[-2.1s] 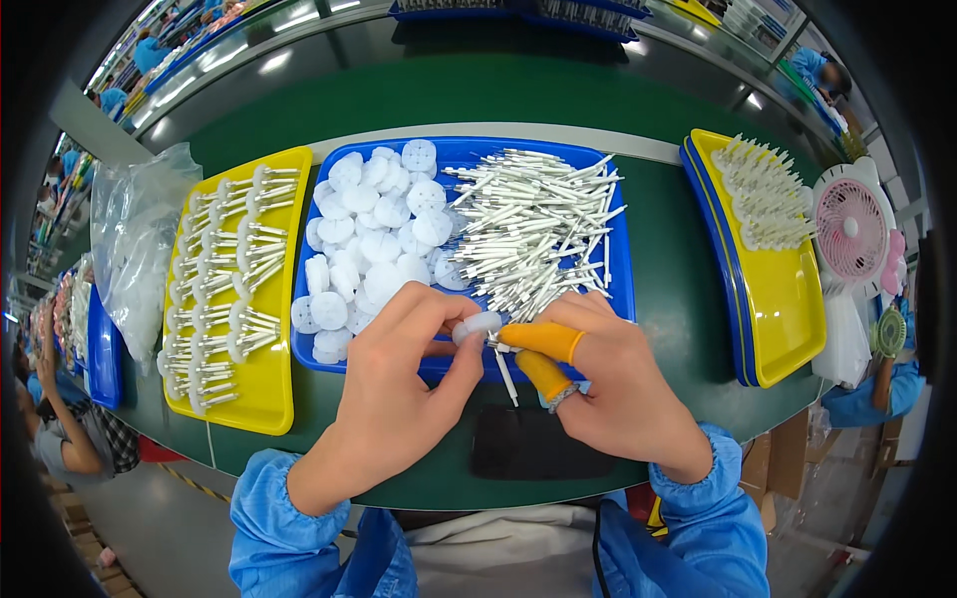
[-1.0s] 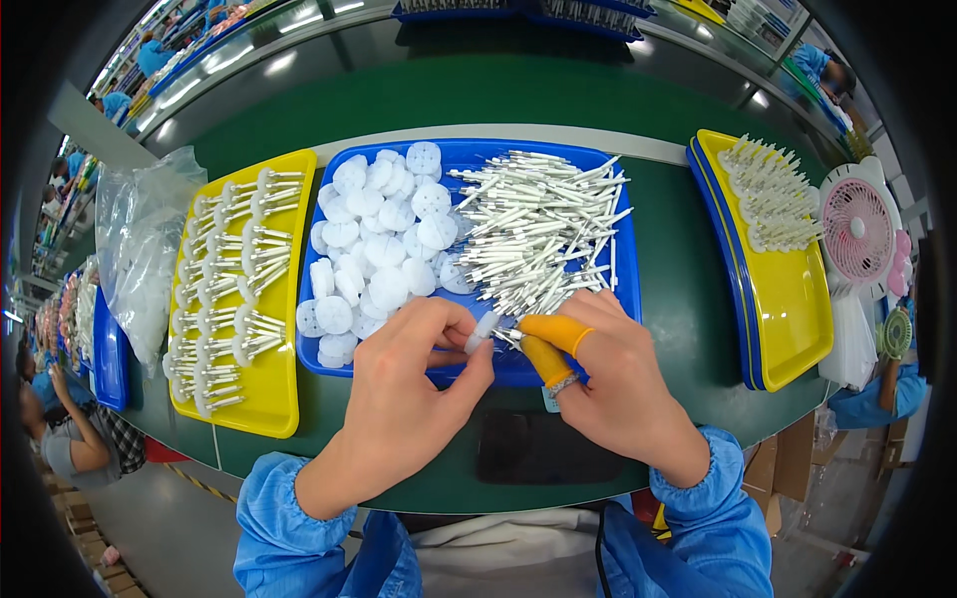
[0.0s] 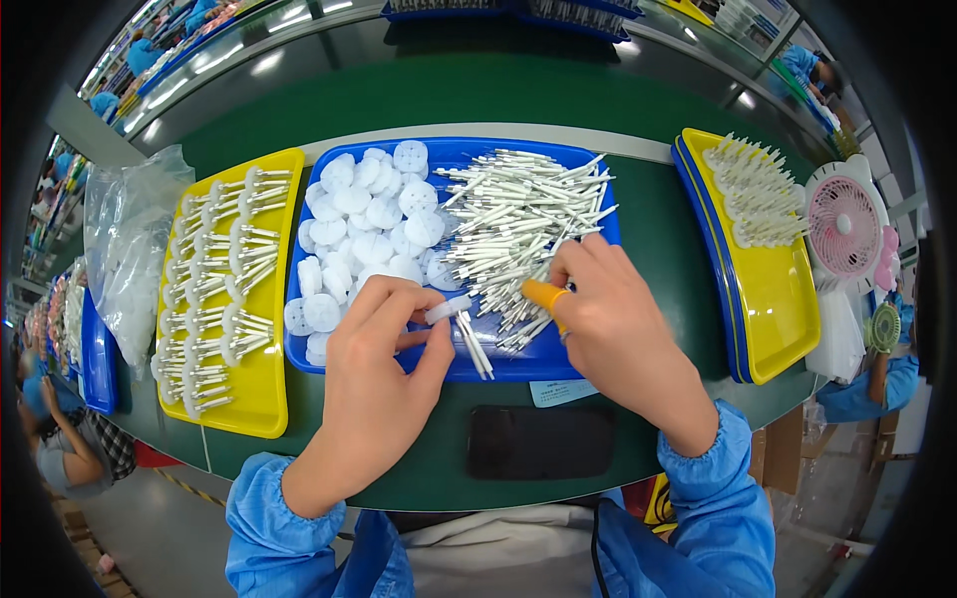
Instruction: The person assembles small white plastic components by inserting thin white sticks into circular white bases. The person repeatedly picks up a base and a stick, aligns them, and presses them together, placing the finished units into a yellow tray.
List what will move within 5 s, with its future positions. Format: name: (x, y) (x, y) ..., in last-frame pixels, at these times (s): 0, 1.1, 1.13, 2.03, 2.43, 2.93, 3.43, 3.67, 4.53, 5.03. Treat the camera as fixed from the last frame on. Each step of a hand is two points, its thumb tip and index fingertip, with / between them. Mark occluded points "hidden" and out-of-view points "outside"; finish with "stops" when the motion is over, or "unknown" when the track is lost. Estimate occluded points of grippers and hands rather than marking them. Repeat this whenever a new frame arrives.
white round plastic base: (447, 309) (466, 325) (465, 325) (452, 315) (467, 329) (467, 326) (470, 332) (469, 342) (229, 391) (233, 370)
thin white stick: (471, 348) hidden hidden (477, 362) (491, 381) (497, 370) hidden hidden hidden hidden
thin white stick: (478, 347) hidden hidden (488, 344) (504, 370) (503, 366) hidden hidden hidden hidden
thin white stick: hidden (490, 329) (489, 331) (493, 343) (508, 358) (504, 357) hidden hidden hidden hidden
thin white stick: hidden hidden hidden (582, 321) (524, 345) (502, 333) (487, 338) (484, 349) hidden hidden
left hand: (440, 322)/(439, 302) (462, 341)/(454, 324) (462, 341)/(455, 325) (448, 327)/(444, 314) (464, 342)/(452, 330) (464, 340)/(456, 324) (469, 350)/(462, 334) (466, 362)/(463, 340) (239, 394)/(228, 393) (243, 373)/(228, 371)
right hand: (562, 314)/(558, 315) (530, 374)/(501, 334) (525, 377)/(499, 338) (620, 345)/(605, 331) (567, 385)/(537, 334) (543, 366)/(510, 331) (524, 388)/(503, 356) (525, 381)/(492, 349) (640, 342)/(628, 321) (614, 354)/(600, 319)

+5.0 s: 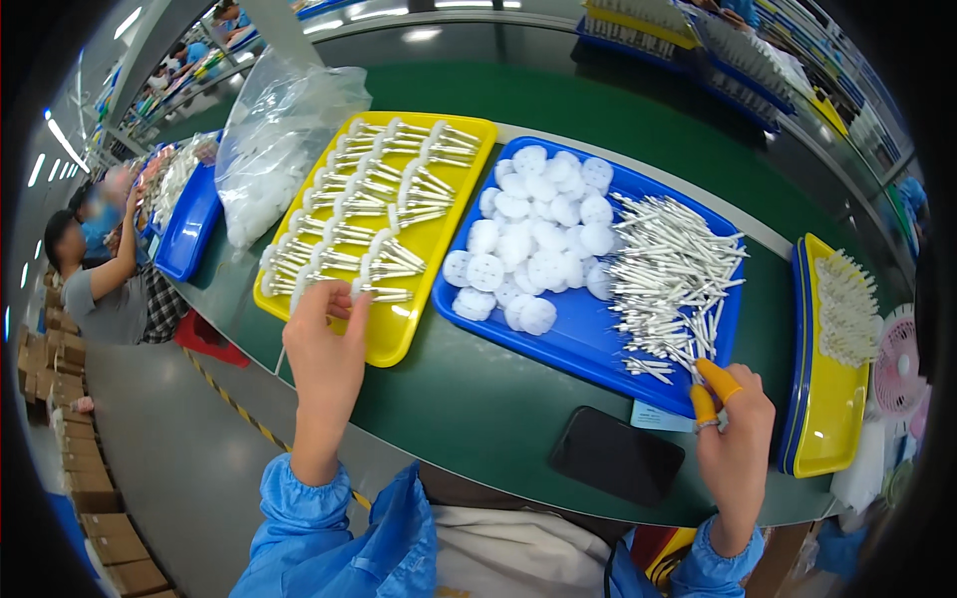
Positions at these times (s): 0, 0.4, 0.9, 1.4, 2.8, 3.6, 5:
white round plastic base: (359, 290) (368, 327) stops
white round plastic base: hidden hidden (604, 311) (614, 335) (609, 347) (597, 321) (612, 346)
thin white stick: hidden hidden (643, 350) (637, 353) (618, 360) (620, 358) hidden
left hand: (362, 298)/(346, 291) (507, 298)/(495, 265) (590, 318)/(595, 293) (606, 346)/(610, 325) (593, 359)/(604, 345) (596, 330)/(605, 307) (598, 355)/(606, 342)
right hand: (702, 405)/(703, 370) (677, 389)/(673, 346) (646, 391)/(648, 342) (654, 404)/(648, 357) (629, 413)/(634, 380) (693, 392)/(684, 365) (630, 415)/(633, 373)

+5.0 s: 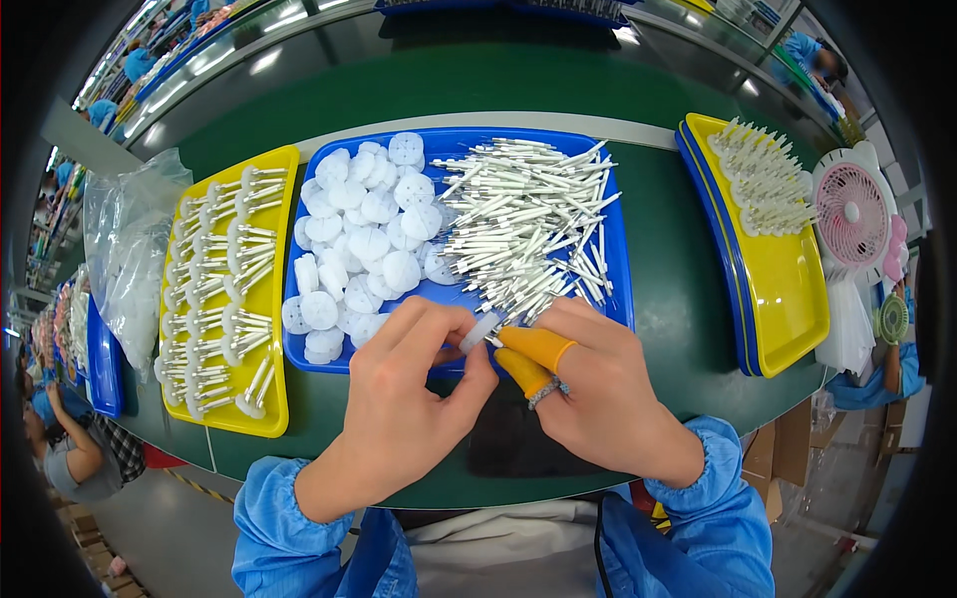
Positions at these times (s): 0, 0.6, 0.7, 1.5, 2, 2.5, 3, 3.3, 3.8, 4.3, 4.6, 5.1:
white round plastic base: (478, 332) (462, 313) (464, 316) (482, 330) (479, 333) (439, 301) (480, 327) (476, 324) (478, 332) (433, 313) (227, 365) (250, 397)
thin white stick: hidden (497, 352) (499, 356) hidden hidden (464, 352) (497, 380) (507, 372) hidden hidden hidden hidden
thin white stick: (493, 341) (500, 349) (506, 351) hidden hidden (475, 342) (506, 377) (511, 365) hidden hidden hidden hidden
thin white stick: hidden hidden (570, 303) (500, 337) (492, 338) (483, 330) hidden hidden hidden hidden hidden hidden
thin white stick: hidden hidden hidden hidden hidden (531, 355) (498, 354) (508, 332) (494, 342) hidden hidden hidden
left hand: (468, 346)/(468, 332) (461, 326)/(455, 307) (465, 333)/(459, 314) (475, 345)/(469, 329) (475, 353)/(469, 332) (441, 316)/(434, 295) (470, 342)/(469, 323) (470, 341)/(466, 325) (469, 349)/(466, 333) (430, 332)/(419, 313) (248, 375)/(238, 372) (265, 408)/(236, 390)
right hand: (534, 393)/(514, 352) (594, 324)/(583, 302) (598, 327)/(581, 301) (541, 386)/(515, 344) (525, 382)/(503, 348) (559, 378)/(538, 355) (555, 385)/(507, 352) (559, 378)/(530, 338) (533, 390)/(511, 354) (541, 333)/(532, 304) (546, 325)/(539, 302) (560, 332)/(542, 307)

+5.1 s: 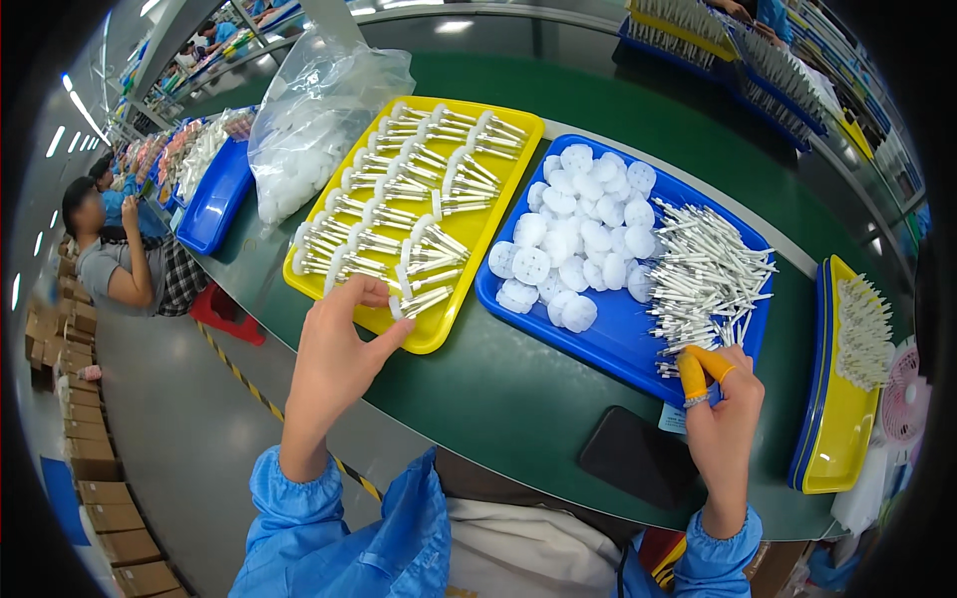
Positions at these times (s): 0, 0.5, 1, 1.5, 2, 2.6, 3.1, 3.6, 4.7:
white round plastic base: (398, 306) (393, 306) (381, 297) stops
white round plastic base: (577, 312) (577, 312) (577, 312) (577, 312) (579, 321) (658, 320) (645, 336) (647, 342) (648, 333)
thin white stick: hidden hidden hidden hidden hidden (698, 343) (656, 359) (651, 357) (662, 375)
large blue parts tray: (628, 269) (628, 269) (628, 269) (628, 269) (628, 269) (656, 270) (671, 273) stops
left hand: (401, 324)/(380, 294) (395, 327)/(391, 284) (384, 315)/(373, 265) (417, 282)/(407, 255) (575, 325)/(581, 305) (646, 335)/(652, 314) (635, 346)/(642, 319) (639, 357)/(642, 338) (641, 345)/(650, 325)
right hand: (690, 380)/(689, 354) (679, 379)/(680, 357) (695, 379)/(697, 356) (694, 393)/(686, 380) (691, 374)/(700, 358) (702, 379)/(706, 331) (667, 406)/(668, 353) (657, 409)/(662, 365) (724, 386)/(727, 364)

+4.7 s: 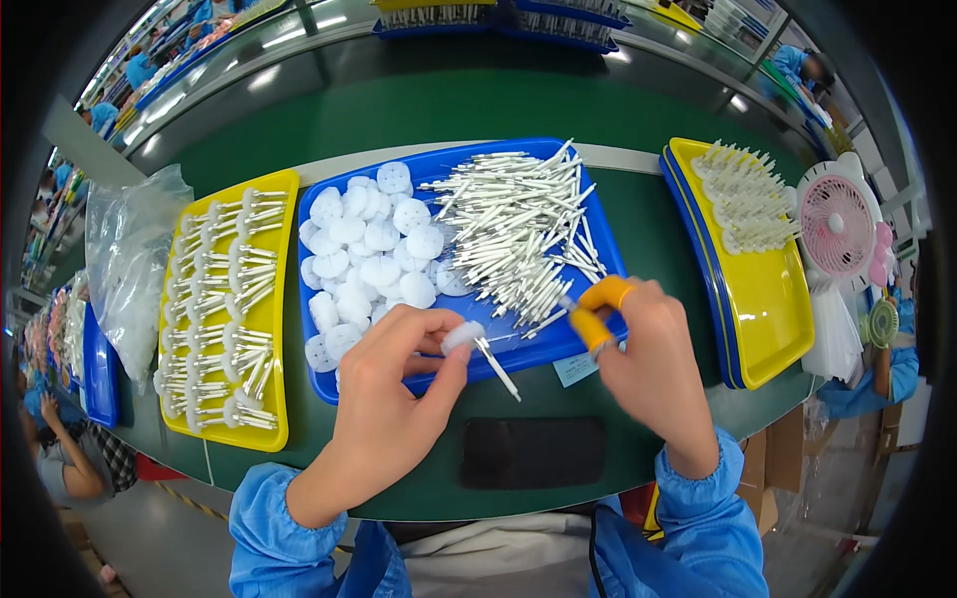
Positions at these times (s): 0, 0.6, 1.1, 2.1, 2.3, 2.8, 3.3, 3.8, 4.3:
thin white stick: (499, 371) hidden hidden (486, 392) (490, 381) (485, 382) (479, 382) (475, 382) (481, 395)
thin white stick: (568, 303) (493, 343) (486, 359) (496, 386) (497, 377) (493, 376) (490, 375) (486, 373) (493, 392)
thin white stick: hidden hidden hidden (499, 356) (488, 355) (482, 355) (477, 352) (495, 364) hidden
thin white stick: hidden hidden hidden hidden hidden hidden hidden (559, 319) (485, 365)
left hand: (462, 352)/(461, 328) (466, 357)/(454, 342) (459, 369)/(459, 352) (459, 357)/(454, 337) (460, 355)/(459, 333) (466, 359)/(455, 345) (460, 363)/(458, 340) (452, 351)/(448, 326) (455, 358)/(455, 342)
right hand: (588, 341)/(580, 317) (536, 393)/(508, 346) (524, 410)/(502, 370) (556, 391)/(517, 359) (545, 394)/(503, 353) (518, 400)/(490, 360) (519, 386)/(496, 361) (601, 325)/(577, 310) (539, 399)/(498, 360)

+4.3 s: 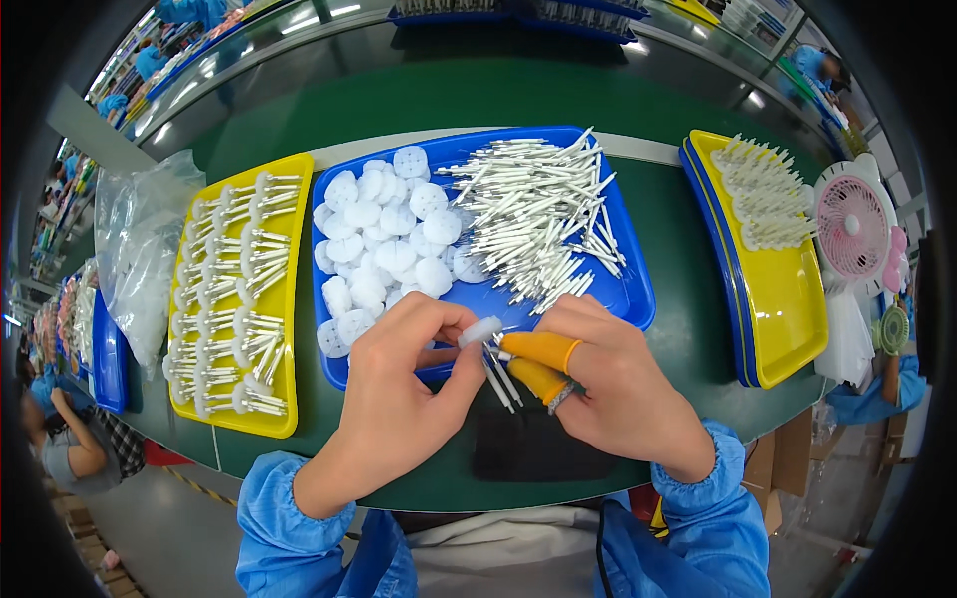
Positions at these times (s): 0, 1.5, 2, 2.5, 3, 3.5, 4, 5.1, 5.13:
white round plastic base: (478, 332) (478, 329) (481, 337) (362, 264) hidden hidden hidden hidden hidden
left hand: (470, 346)/(471, 329) (470, 346)/(466, 330) (480, 357)/(474, 335) (370, 274)/(358, 259) (245, 213)/(236, 212) (457, 285)/(441, 258) (466, 274)/(458, 253) (476, 348)/(468, 330) (477, 349)/(469, 331)
right hand: (555, 390)/(514, 349) (548, 384)/(522, 345) (534, 381)/(510, 349) (539, 332)/(539, 296) (602, 298)/(591, 273) (602, 311)/(581, 292) (607, 319)/(589, 302) (556, 386)/(524, 338) (554, 387)/(523, 340)

